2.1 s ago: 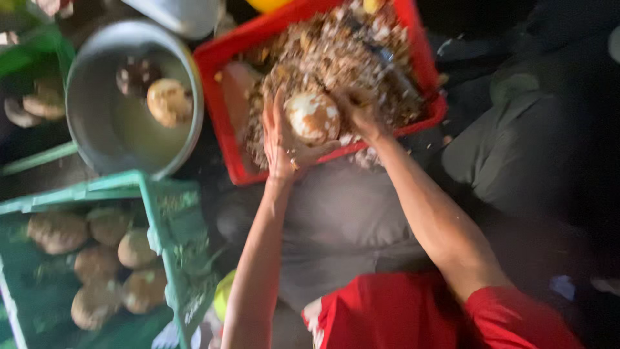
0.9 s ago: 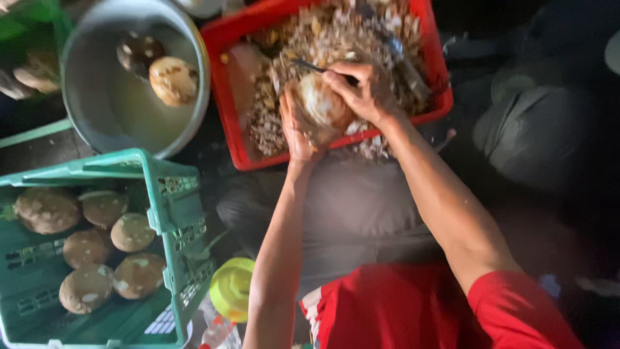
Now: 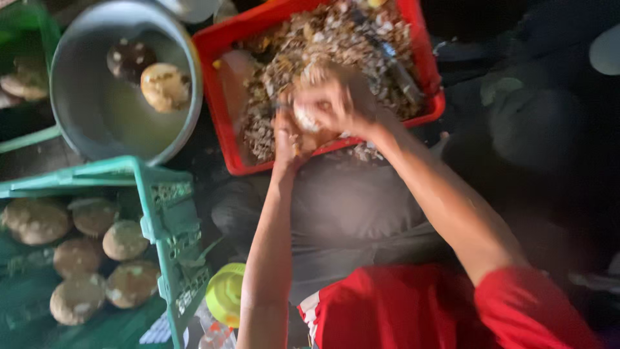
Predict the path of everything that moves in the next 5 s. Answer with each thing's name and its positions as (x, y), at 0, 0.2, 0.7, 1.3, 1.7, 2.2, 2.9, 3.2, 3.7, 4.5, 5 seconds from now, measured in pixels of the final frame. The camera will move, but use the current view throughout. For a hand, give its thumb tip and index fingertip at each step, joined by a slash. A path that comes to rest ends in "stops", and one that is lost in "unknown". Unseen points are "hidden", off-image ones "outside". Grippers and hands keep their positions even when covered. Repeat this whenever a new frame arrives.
white peeled coconut: (312, 111) (315, 106) (321, 107) (321, 106) (324, 107) (328, 110) (319, 103) (324, 116) (318, 107) (319, 114) (313, 108)
small black peeler: (279, 105) (309, 73) (331, 75) (331, 66) (315, 78) (331, 73) (337, 72) (339, 72) (328, 78) (310, 89) (290, 101)
left hand: (299, 114)/(313, 100) (333, 130)/(299, 97) (343, 135)/(288, 86) (345, 132)/(286, 84) (335, 120)/(293, 83) (351, 136)/(294, 82) (335, 119)/(292, 84) (349, 140)/(296, 77) (340, 131)/(297, 84) (337, 130)/(309, 90) (335, 130)/(307, 92)
right hand: (304, 103)/(301, 98) (321, 90)/(321, 92) (340, 89)/(340, 85) (345, 85)/(346, 81) (327, 94)/(325, 91) (343, 89)/(338, 83) (337, 96)/(335, 99) (354, 87)/(349, 80) (334, 101)/(333, 105) (329, 96)/(331, 95) (319, 109)/(319, 99)

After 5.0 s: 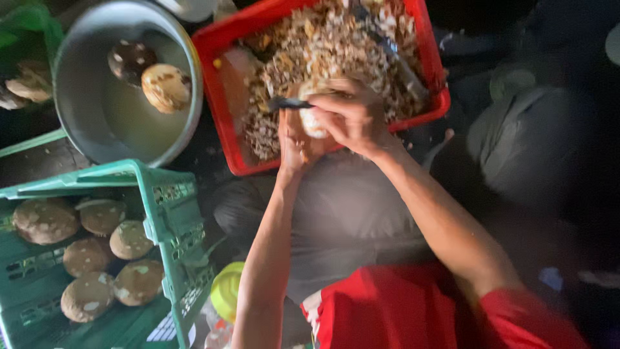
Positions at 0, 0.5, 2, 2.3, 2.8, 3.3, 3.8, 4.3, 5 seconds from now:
white peeled coconut: (315, 110) (319, 110) (317, 114) (307, 123) (307, 123) (307, 123) (313, 110) stops
large dark-bladed knife: (391, 50) (391, 50) (356, 126) (347, 114) (363, 135) (354, 142) (343, 122) (342, 118) (338, 118)
small black peeler: (291, 103) (321, 77) (384, 111) stops
left hand: (339, 130)/(309, 91) (342, 121)/(295, 82) (326, 133)/(288, 91) (320, 73)/(288, 37) (400, 55)/outside (330, 81)/(282, 54) (348, 103)/(300, 100) (343, 97)/(301, 92) (327, 116)/(299, 94)
right hand: (321, 109)/(322, 98) (345, 77)/(338, 71) (372, 148)/(369, 122) (373, 146)/(371, 117) (371, 153)/(369, 125) (364, 156)/(361, 130) (364, 153)/(364, 129) (359, 146)/(369, 136) (368, 143)/(359, 153)

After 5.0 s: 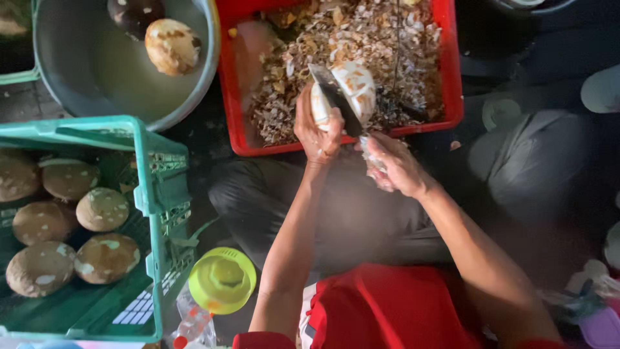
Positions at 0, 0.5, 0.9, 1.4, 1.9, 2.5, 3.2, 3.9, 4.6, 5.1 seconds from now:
white peeled coconut: (344, 95) (342, 100) (343, 95) (342, 81) (160, 65) (160, 76) (165, 29) (210, 44) (263, 51) (306, 43)
large dark-bladed knife: (346, 112) (435, 93) (396, 64) stops
left hand: (336, 108)/(311, 81) (340, 119)/(311, 81) (339, 106)/(318, 76) (289, 101)/(293, 84) (189, 96)/(185, 105) (174, 80)/(175, 89) (178, 55)/(137, 42) (187, 13)/(183, 15) (255, 41)/(249, 21) (292, 19)/(293, 26)
right hand: (372, 142)/(360, 150) (473, 119)/(460, 122) (362, 132)/(341, 78) (392, 54)/(386, 30) (170, 28)/(170, 14) (194, 59)/(196, 56) (203, 12)/outside (212, 29)/outside (275, 30)/(259, 7) (327, 24)/outside

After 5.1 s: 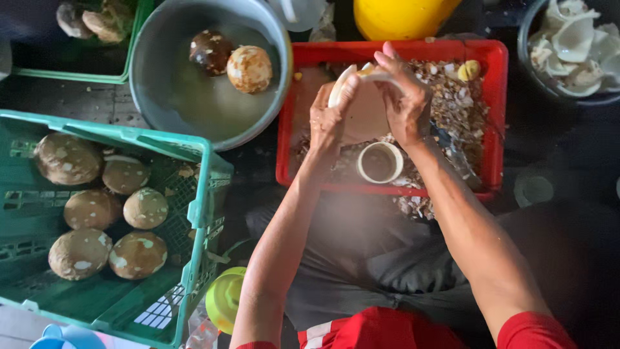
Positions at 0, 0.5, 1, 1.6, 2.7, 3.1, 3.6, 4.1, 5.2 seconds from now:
white peeled coconut: (362, 100) (406, 102) (367, 93) (441, 83) (557, 81) outside (583, 76) (583, 76) hidden
orange-brown partly peeled coconut: (249, 69) (249, 69) (249, 69) (249, 69) (249, 69) (210, 81) (207, 96) (196, 47) (373, 148)
left hand: (355, 78)/(351, 80) (382, 104)/(386, 67) (353, 94)/(363, 66) (403, 63)/(396, 47) (251, 31)/(226, 19) (217, 81)/(199, 73) (214, 95)/(205, 94) (161, 43)/(153, 29) (374, 165)/(341, 119)
right hand: (382, 84)/(381, 58) (425, 98)/(433, 87) (491, 105)/(490, 101) (486, 89)/(472, 78) (570, 88)/(542, 81) outside outside outside (382, 169)/(390, 135)

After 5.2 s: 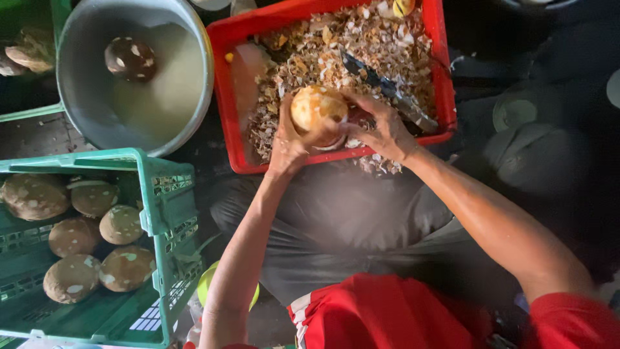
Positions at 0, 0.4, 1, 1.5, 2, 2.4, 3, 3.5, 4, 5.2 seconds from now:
orange-brown partly peeled coconut: (319, 112) (322, 119) (330, 118) (323, 120) (332, 113) (332, 114) (332, 114) (328, 114) (332, 119) (325, 121)
large dark-bladed knife: (389, 90) (375, 79) (388, 70) (359, 106) (351, 133) (349, 128) (349, 121) (354, 110) (364, 93) (386, 104)
left hand: (330, 130)/(293, 90) (342, 143)/(299, 89) (351, 146)/(314, 93) (349, 142)/(297, 90) (356, 145)/(314, 93) (350, 140)/(318, 94) (358, 141)/(315, 92) (352, 131)/(321, 93) (354, 138)/(312, 93) (351, 134)/(314, 92)
right hand: (342, 131)/(343, 94) (371, 104)/(379, 88) (411, 92)/(418, 79) (388, 124)/(393, 123) (371, 141)/(387, 130) (371, 133)/(390, 121) (376, 129)/(393, 129) (377, 121)/(385, 116) (384, 109)/(399, 118) (398, 108)/(411, 121)

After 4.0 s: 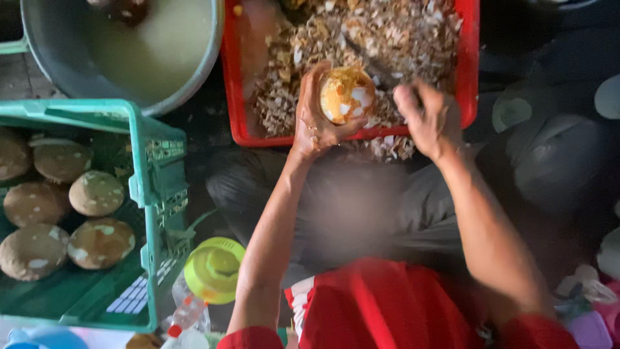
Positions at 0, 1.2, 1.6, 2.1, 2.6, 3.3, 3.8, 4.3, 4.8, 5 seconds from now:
large dark-bladed knife: (381, 72) (397, 88) (352, 105) (403, 48) (362, 89) (378, 81) (369, 93) (373, 88) (413, 79) (409, 68)
left hand: (364, 119)/(326, 65) (362, 114)/(328, 64) (364, 113)/(328, 64) (361, 119)/(333, 66) (361, 128)/(335, 66) (370, 123)/(322, 61) (368, 113)/(331, 62) (366, 123)/(335, 62) (358, 130)/(321, 62) (367, 121)/(317, 64)
right hand: (399, 91)/(410, 103) (408, 93)/(417, 109) (372, 116)/(395, 109) (416, 65)/(434, 69) (389, 103)/(405, 105) (400, 100)/(410, 105) (391, 104)/(411, 101) (399, 95)/(416, 97) (424, 76)/(418, 96) (419, 77)/(414, 94)

